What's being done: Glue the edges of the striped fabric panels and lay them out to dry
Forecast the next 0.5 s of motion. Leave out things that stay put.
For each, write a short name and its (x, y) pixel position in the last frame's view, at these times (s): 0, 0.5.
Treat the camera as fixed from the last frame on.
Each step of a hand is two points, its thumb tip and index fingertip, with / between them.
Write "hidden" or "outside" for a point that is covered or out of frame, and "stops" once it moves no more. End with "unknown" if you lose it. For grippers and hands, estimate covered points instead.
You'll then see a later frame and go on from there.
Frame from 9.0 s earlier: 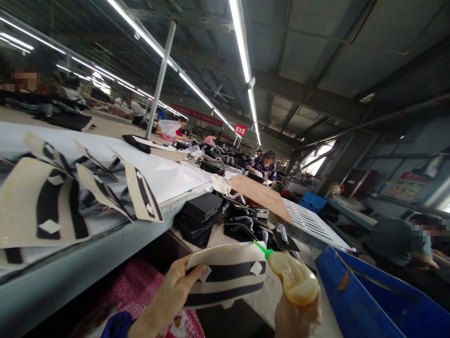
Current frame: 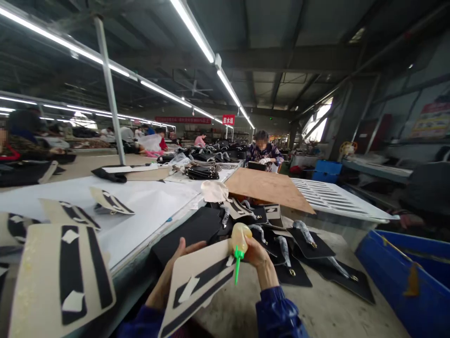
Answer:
beige panel with black stripes: (199, 280) (210, 259)
left hand: (186, 231)/(206, 244) (197, 268)/(199, 257)

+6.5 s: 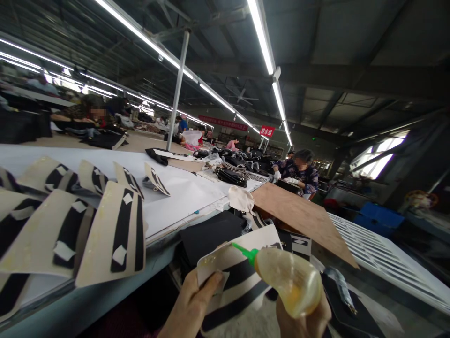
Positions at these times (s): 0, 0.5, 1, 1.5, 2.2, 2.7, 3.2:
glue bottle with green nozzle: (288, 277) (295, 267) (298, 263) (306, 259) (304, 262) (299, 257) (308, 254)
beige panel with black stripes: (238, 280) (235, 273) (235, 273) (233, 272) (230, 272) stops
left hand: (218, 269)/(217, 265) (213, 264)/(215, 261) (213, 263)/(215, 262) (213, 264)/(217, 256) (208, 266)/(209, 258) (208, 262)/(210, 255) (203, 263)/(201, 249)
right hand: (281, 268)/(288, 269) (282, 263)/(292, 264) (291, 262)/(299, 263) (297, 256)/(308, 255) (293, 259)/(305, 260) (289, 258)/(302, 258) (295, 253)/(309, 249)

